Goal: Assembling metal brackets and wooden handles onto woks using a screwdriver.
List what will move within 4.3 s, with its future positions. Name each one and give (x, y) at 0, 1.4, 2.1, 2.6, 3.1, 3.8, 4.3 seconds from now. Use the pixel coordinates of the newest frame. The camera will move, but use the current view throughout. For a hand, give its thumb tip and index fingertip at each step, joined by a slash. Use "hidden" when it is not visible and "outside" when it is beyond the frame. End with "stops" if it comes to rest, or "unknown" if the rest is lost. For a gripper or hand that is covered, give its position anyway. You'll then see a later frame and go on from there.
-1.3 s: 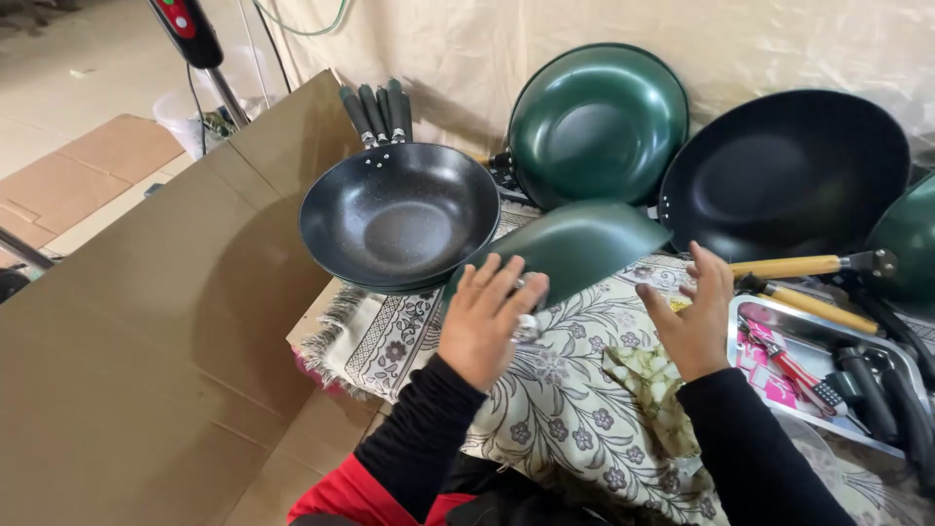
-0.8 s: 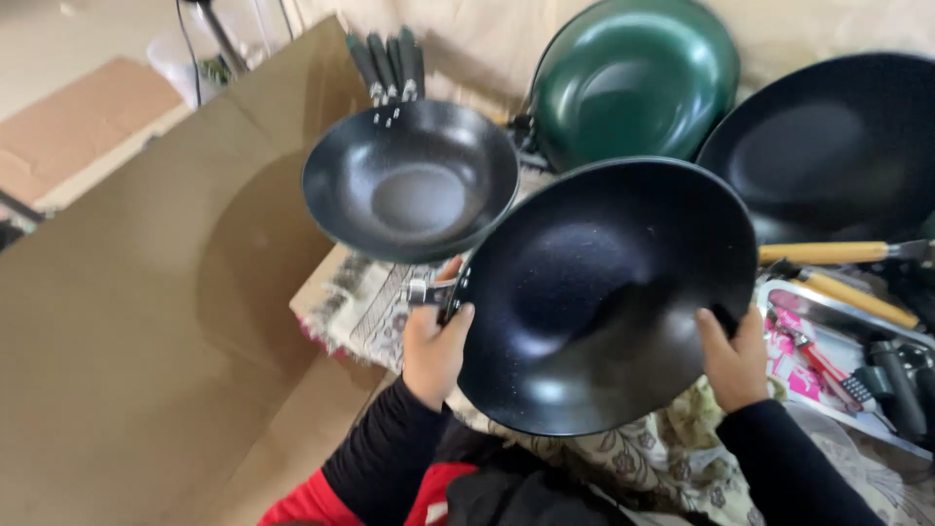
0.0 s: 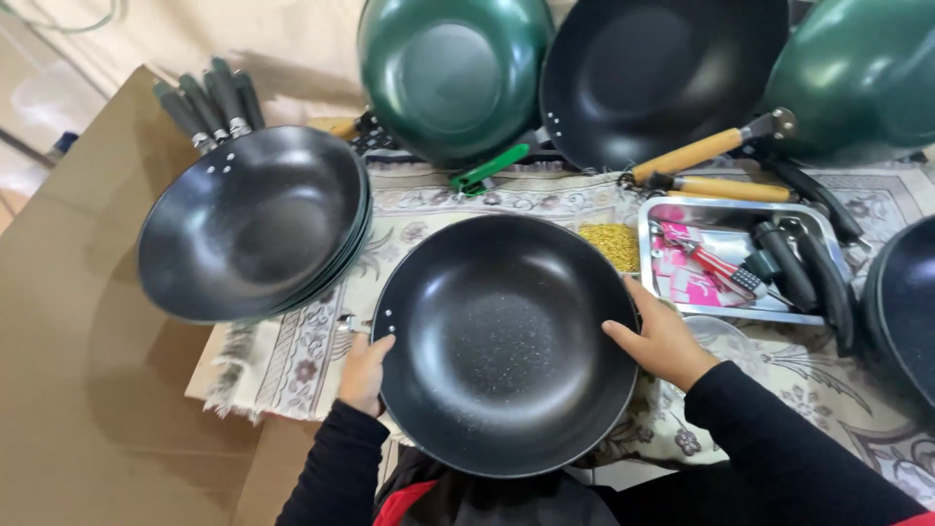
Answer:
black wok with green exterior and metal bracket: (505, 345) (517, 347) (517, 347) (498, 348) (510, 344) (523, 341) (530, 337)
flag-patterned screwdriver: (726, 270) (745, 257) (655, 325) (558, 364) (471, 314) stops
left hand: (390, 337)/(384, 342) (680, 287)/(698, 244) (594, 306)/(602, 303) (371, 362)/(371, 341) (384, 318)/(375, 296) (393, 329)/(387, 306) (393, 306)/(395, 301)
right hand: (609, 325)/(624, 276) (767, 260)/(769, 240) (665, 353)/(647, 308) (563, 374)/(550, 345) (480, 324)/(465, 302) (483, 335)/(468, 310) (482, 334)/(470, 309)

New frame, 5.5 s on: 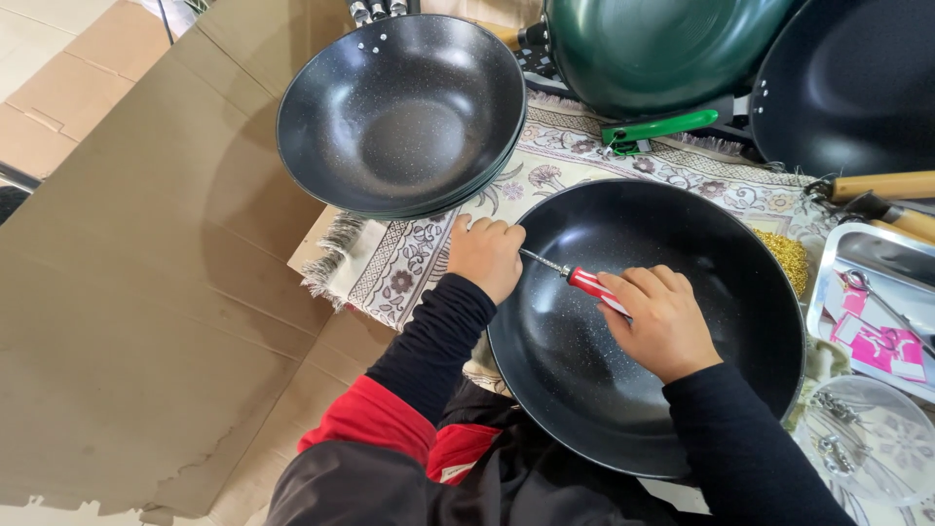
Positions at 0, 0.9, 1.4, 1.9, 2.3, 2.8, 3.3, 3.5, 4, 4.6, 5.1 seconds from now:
flag-patterned screwdriver: (596, 288) (597, 290) (601, 276) (605, 274) (605, 268) (606, 267) (606, 267) (605, 269) (604, 270) (625, 274) (606, 278)
left hand: (512, 251)/(515, 245) (512, 250)/(514, 247) (513, 250)/(513, 247) (512, 249)/(512, 248) (511, 250)/(514, 248) (511, 250)/(514, 246) (512, 249)/(516, 245) (513, 251)/(516, 246) (514, 250)/(516, 246) (508, 284)/(509, 258) (502, 277)/(504, 264)
right hand: (605, 308)/(602, 281) (603, 317)/(608, 283) (616, 288)/(616, 270) (642, 299)/(648, 277) (645, 274)/(643, 255) (643, 300)/(649, 261) (637, 285)/(654, 256) (635, 281)/(652, 267) (625, 293)/(643, 259) (656, 286)/(668, 255) (633, 296)/(646, 260)

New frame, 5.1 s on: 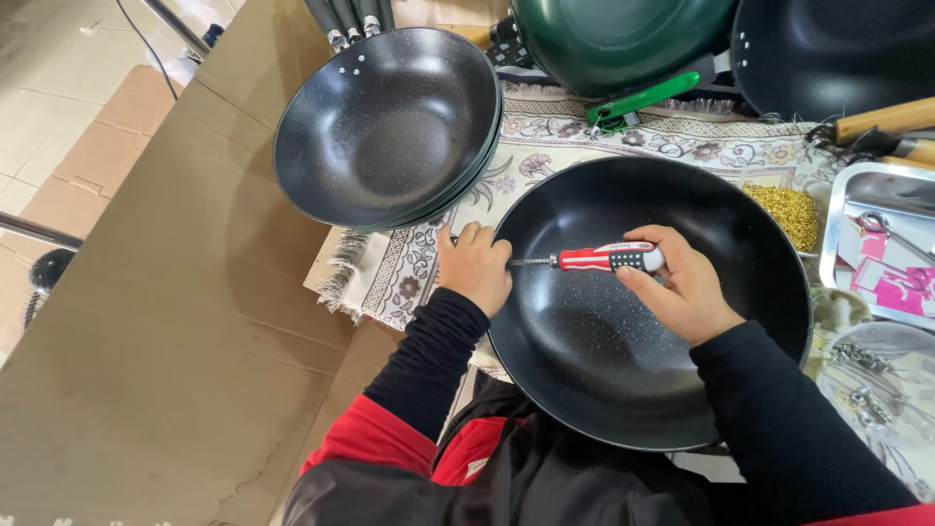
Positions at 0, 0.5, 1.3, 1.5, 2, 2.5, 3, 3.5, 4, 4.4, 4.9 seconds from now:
flag-patterned screwdriver: (595, 259) (589, 259) (585, 261) (586, 260) (588, 264) (587, 262) (588, 265) (610, 254) (583, 275) stops
left hand: (501, 271)/(501, 258) (504, 270)/(502, 260) (499, 260)/(501, 261) (499, 261)/(501, 260) (501, 263)/(502, 262) (501, 264)/(503, 260) (503, 266)/(504, 261) (501, 297)/(493, 272) (495, 288)/(494, 277) stops
right hand: (624, 272)/(632, 236) (616, 275)/(624, 239) (624, 282)/(628, 235) (615, 279)/(626, 242) (613, 280)/(627, 228) (618, 271)/(628, 249) (614, 278)/(618, 244) (640, 266)/(645, 240) (615, 288)/(613, 261) stops

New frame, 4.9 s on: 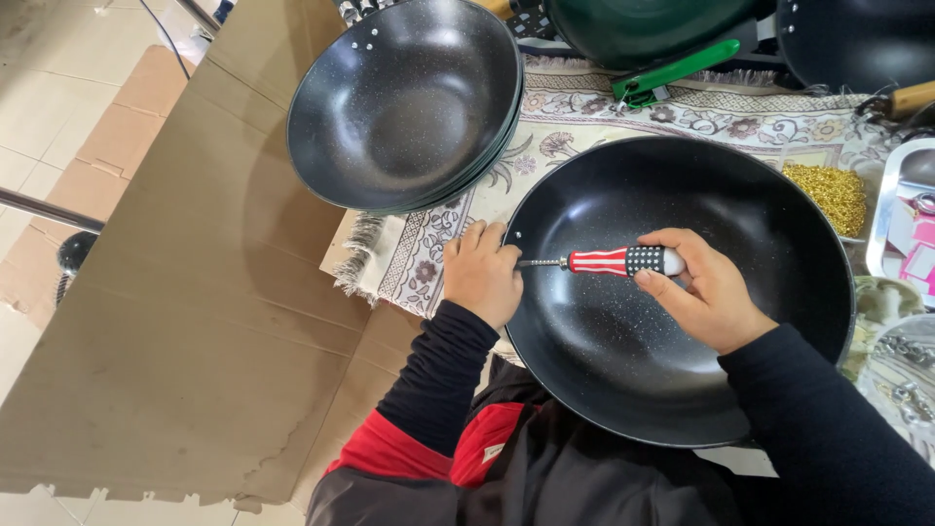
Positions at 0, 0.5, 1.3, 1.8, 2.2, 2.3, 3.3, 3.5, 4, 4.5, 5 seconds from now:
black wok with green exterior and metal bracket: (678, 291) (678, 290) (676, 290) (676, 290) (676, 290) (674, 290) (641, 291) (656, 299) (676, 293) stops
flag-patterned screwdriver: (608, 262) (609, 260) (606, 254) (607, 260) (601, 260) (603, 257) (688, 261) (835, 249) outside outside outside
left hand: (515, 274)/(516, 256) (514, 273)/(516, 257) (514, 271)/(516, 257) (512, 268)/(514, 258) (512, 268)/(515, 257) (511, 268)/(514, 257) (514, 268)/(517, 246) (563, 264)/(564, 241) (858, 325)/(875, 275) (894, 302)/(886, 272) (879, 360)/(877, 325)
right hand: (645, 272)/(646, 238) (645, 270)/(645, 240) (652, 272)/(653, 236) (643, 262)/(654, 240) (649, 279)/(645, 237) (649, 274)/(642, 236) (737, 264)/(741, 219) (929, 273)/outside outside outside outside

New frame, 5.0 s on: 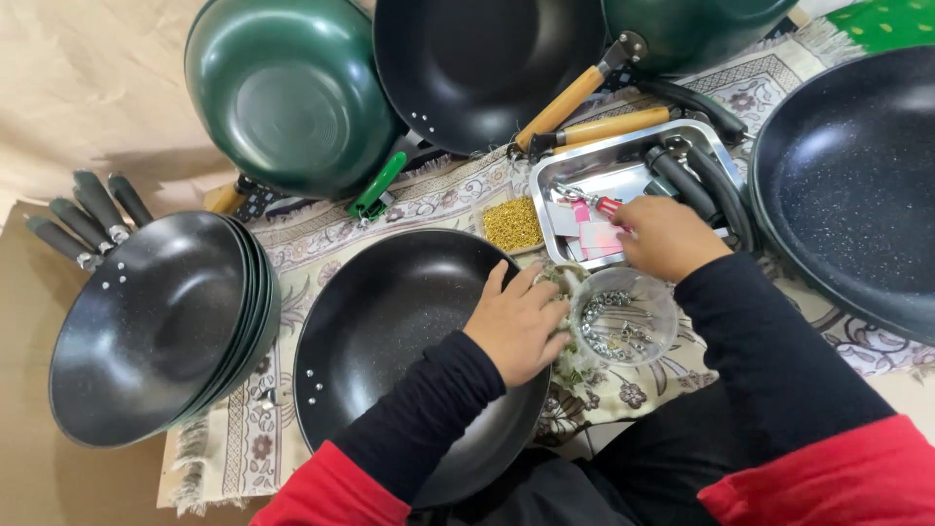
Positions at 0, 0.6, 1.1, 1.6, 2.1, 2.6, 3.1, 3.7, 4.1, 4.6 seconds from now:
black wok with green exterior and metal bracket: (421, 365) (421, 365) (421, 365) (421, 365) (421, 360) (419, 358) (441, 358) (441, 352) stops
clear plastic bowl of screws: (624, 317) (627, 323) (676, 309) (728, 295) stops
crumpled green floral rag: (564, 292) (564, 292) (564, 292) (560, 293) (556, 341) (438, 418) stops
left hand: (570, 334)/(563, 307) (596, 378)/(588, 341) (676, 376)/(675, 346) (543, 469)/(559, 431) (509, 498)/(515, 445) (535, 485)/(534, 407) (392, 468)/(372, 459) (316, 450)/(321, 420) (346, 462)/(338, 450) (377, 487)/(359, 467)
right hand: (619, 236)/(617, 225) (620, 270)/(606, 282) (674, 246)/(670, 258) (560, 340)/(558, 317) (582, 373)/(600, 354) (584, 350)/(567, 329) (582, 342)/(553, 339) (556, 310)/(529, 305) (499, 503)/(480, 461) (527, 449)/(529, 452)

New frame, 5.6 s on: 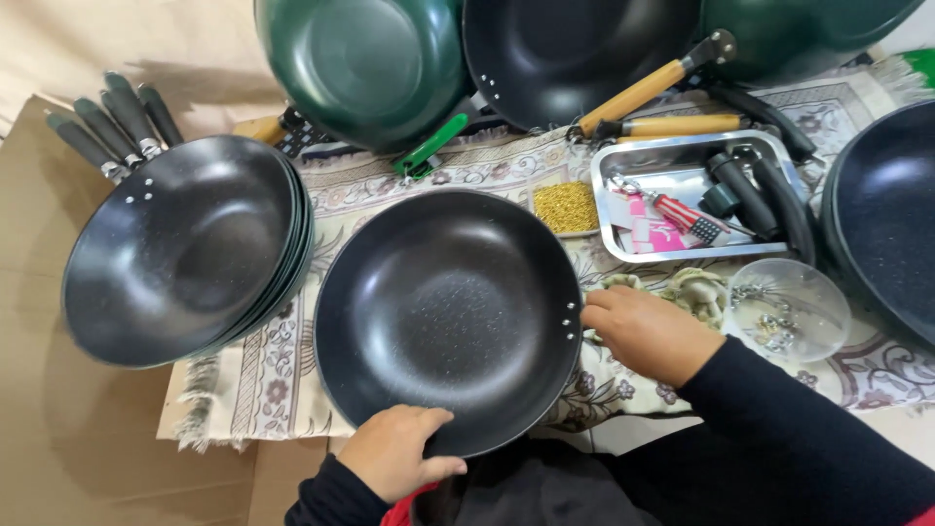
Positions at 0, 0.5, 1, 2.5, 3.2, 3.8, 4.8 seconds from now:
black wok with green exterior and metal bracket: (449, 323) (427, 323) (420, 322) (418, 333) stops
black wok handle: (742, 194) (742, 194) (742, 194) (761, 185) (634, 204) (611, 263) (650, 249)
left hand: (464, 468)/(449, 416) (494, 433)/(485, 379) (600, 322)/(598, 278) (594, 305)/(585, 279) (583, 295)/(572, 266) (581, 291)/(570, 284) (580, 287)/(561, 285)
right hand: (618, 326)/(594, 332) (581, 314)/(568, 313) (677, 215)/(682, 210) (733, 204)/(737, 209) (652, 233)/(650, 203) (636, 279)/(617, 246) (683, 269)/(655, 233)

